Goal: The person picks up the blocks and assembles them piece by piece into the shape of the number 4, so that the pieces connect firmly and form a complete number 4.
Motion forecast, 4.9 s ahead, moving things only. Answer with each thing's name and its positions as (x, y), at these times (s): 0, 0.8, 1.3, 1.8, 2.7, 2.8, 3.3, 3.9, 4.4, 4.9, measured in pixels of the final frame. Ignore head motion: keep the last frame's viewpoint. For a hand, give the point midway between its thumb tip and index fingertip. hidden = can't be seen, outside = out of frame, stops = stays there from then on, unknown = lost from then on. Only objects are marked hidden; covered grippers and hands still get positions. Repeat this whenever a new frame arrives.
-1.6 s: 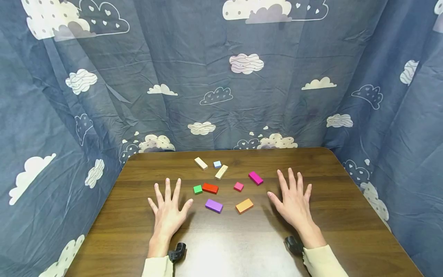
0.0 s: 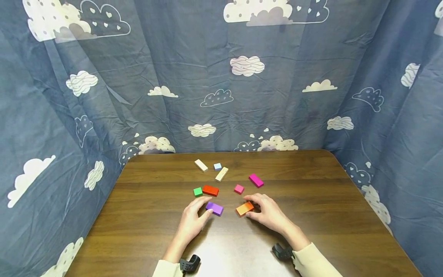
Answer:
orange rectangular block: (245, 208) (245, 209) (245, 210) (245, 208) (244, 206) (244, 206) (238, 208) (234, 215) (234, 217) (234, 219)
right hand: (251, 205) (253, 209) (253, 209) (252, 208) (251, 204) (250, 204) (245, 202) (241, 208) (239, 210) (239, 211)

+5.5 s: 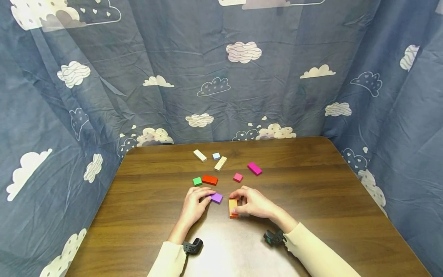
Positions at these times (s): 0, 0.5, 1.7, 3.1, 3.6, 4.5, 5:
purple rectangular block: (216, 197) (216, 198) (214, 196) (215, 197) (215, 198) (215, 193) (224, 187)
right hand: (237, 204) (238, 210) (237, 202) (221, 196) (221, 198) (224, 193) (231, 188)

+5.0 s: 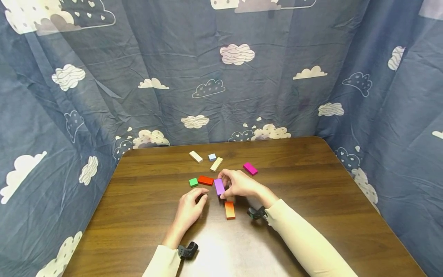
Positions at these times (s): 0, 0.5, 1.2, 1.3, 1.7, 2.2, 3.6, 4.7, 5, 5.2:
purple rectangular block: (219, 187) (226, 188) (228, 191) stops
left hand: (214, 193) (228, 212) (234, 218) (234, 218) (235, 217) (235, 216) (235, 216) (237, 205) stops
right hand: (227, 188) (232, 190) (235, 193) (235, 193) (234, 192) (234, 192) (235, 190) (240, 178) stops

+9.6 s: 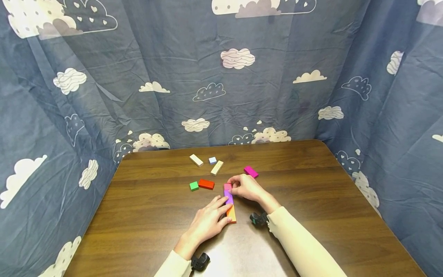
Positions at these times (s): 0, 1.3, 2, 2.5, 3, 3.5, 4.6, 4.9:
right hand: (236, 188) (236, 186) (244, 174) (255, 169) (258, 168) (258, 171) (258, 173) (260, 175)

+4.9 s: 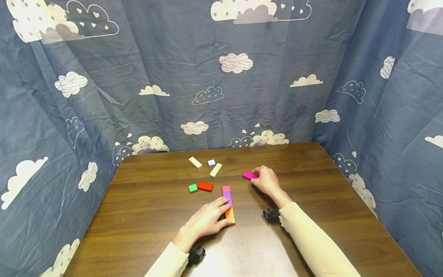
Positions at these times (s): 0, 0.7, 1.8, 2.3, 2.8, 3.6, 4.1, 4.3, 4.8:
magenta rectangular block: (250, 176) (249, 179) (240, 186) (238, 187) stops
right hand: (258, 177) (257, 180) (248, 186) stops

